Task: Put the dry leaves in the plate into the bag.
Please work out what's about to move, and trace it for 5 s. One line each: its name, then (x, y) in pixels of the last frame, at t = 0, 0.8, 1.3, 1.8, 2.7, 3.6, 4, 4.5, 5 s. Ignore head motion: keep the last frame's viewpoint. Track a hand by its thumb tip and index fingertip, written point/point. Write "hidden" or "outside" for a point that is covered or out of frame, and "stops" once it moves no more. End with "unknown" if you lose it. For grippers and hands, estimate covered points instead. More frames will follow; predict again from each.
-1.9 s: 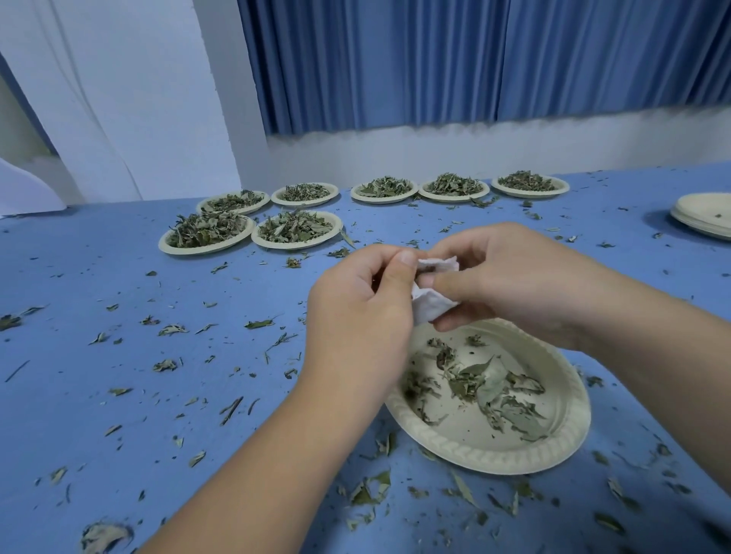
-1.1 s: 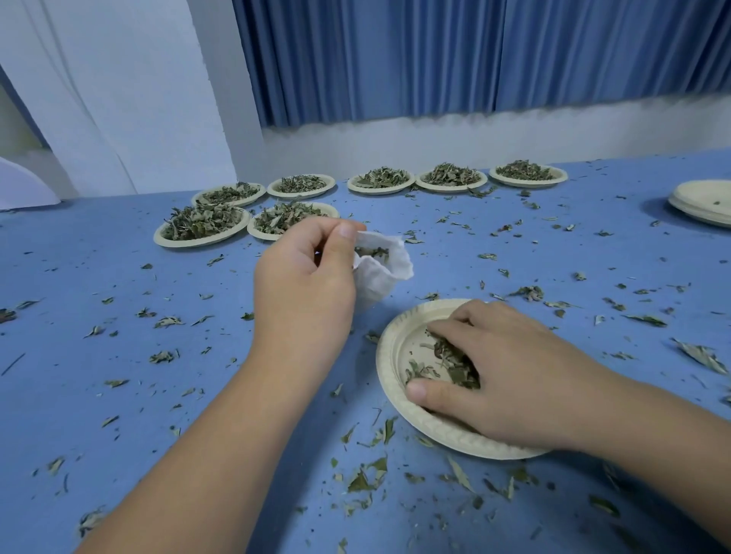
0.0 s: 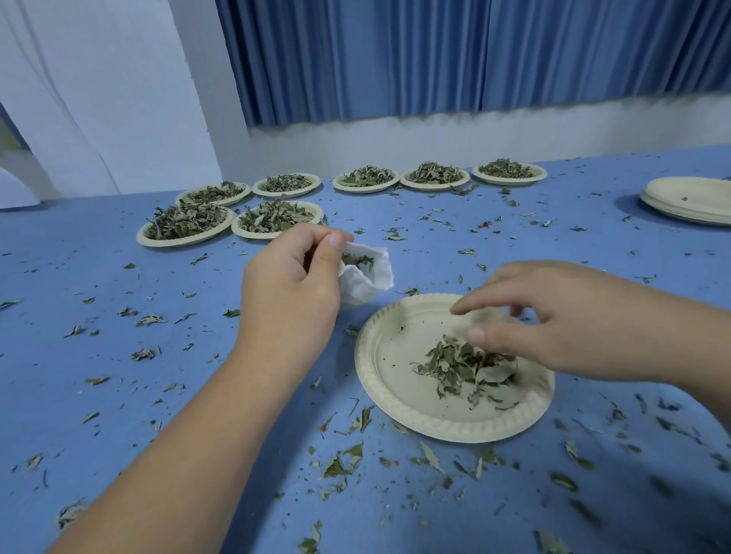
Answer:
white drawstring bag: (363, 275) (368, 279) (399, 298) (410, 306) (401, 308) (395, 304) (399, 303) (391, 289) (389, 289)
bunch of dry leaves: (466, 370) (424, 372) (463, 336) (432, 291) (426, 290) (414, 293) (408, 285) (424, 377) (424, 377)
left hand: (333, 231)/(356, 242) (341, 235)/(364, 246) (387, 255)/(406, 269) (406, 264)/(424, 288) (399, 259)/(421, 273) (390, 251)/(411, 269) (390, 252)/(411, 269) (374, 243)/(393, 252) (374, 244)/(395, 260)
right hand: (462, 336)/(436, 316) (424, 374)/(428, 377) (434, 336)/(430, 350) (406, 284)/(406, 297) (401, 290)/(403, 283) (405, 282)/(384, 274) (402, 270)/(398, 278) (416, 280)/(419, 255) (375, 282)/(397, 269)

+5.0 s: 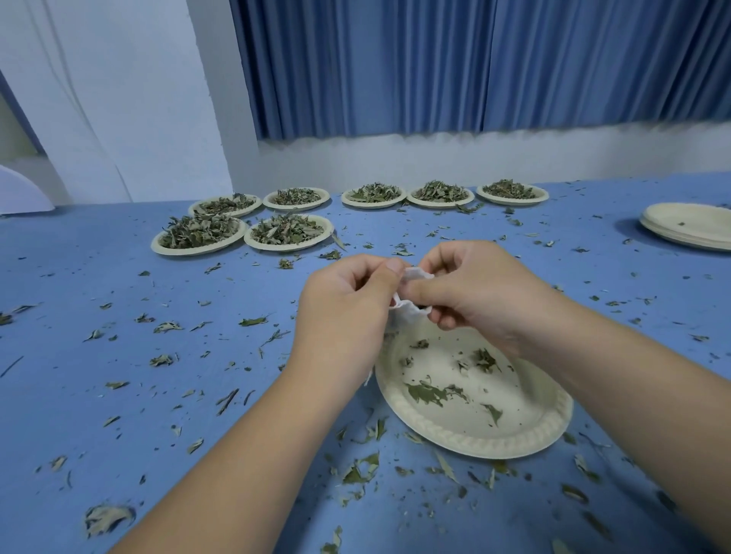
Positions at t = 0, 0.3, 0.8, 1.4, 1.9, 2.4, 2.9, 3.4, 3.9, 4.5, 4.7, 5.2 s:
white drawstring bag: (405, 304) (400, 304) (420, 302) (397, 285) (413, 293) (415, 294) (426, 298) (433, 301) (420, 300) (399, 301) (386, 304) (368, 302)
bunch of dry leaves: (441, 388) (441, 388) (441, 388) (441, 388) (436, 383) (465, 396) (458, 392) (426, 416) (455, 346) (396, 281) hidden hidden
left hand: (393, 261)/(413, 276) (391, 253)/(416, 271) (401, 257)/(422, 275) (354, 239)/(378, 251) (361, 244)/(385, 258) (363, 245)/(384, 258) (366, 250)/(387, 261) (370, 251)/(391, 262) (376, 248)/(399, 265) (387, 248)/(411, 258) (385, 248)/(407, 265) (378, 246)/(397, 272)
right hand: (392, 297)/(414, 285) (392, 284)/(401, 283) (404, 290)/(408, 282) (436, 373)/(425, 332) (411, 400)/(392, 368) (448, 414)/(424, 401) (434, 416)/(436, 383) (429, 404)/(427, 399) (447, 349)/(441, 354) (394, 260)/(386, 271) (389, 270)/(394, 264) (388, 273)/(376, 274)

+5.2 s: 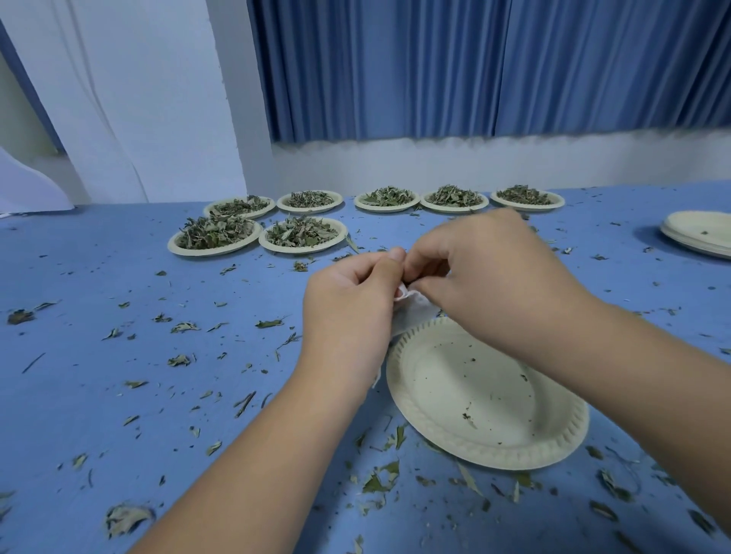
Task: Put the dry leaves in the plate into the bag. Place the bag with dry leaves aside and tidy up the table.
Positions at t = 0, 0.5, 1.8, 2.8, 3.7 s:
white drawstring bag: (411, 311) (409, 299) (604, 231) outside outside
left hand: (400, 251)/(420, 277) (390, 237)/(417, 254) (585, 160)/(619, 168) outside (423, 333)/(423, 316)
right hand: (410, 278)/(397, 279) (398, 275)/(406, 279) (645, 183)/(637, 197) outside (540, 336)/(562, 356)

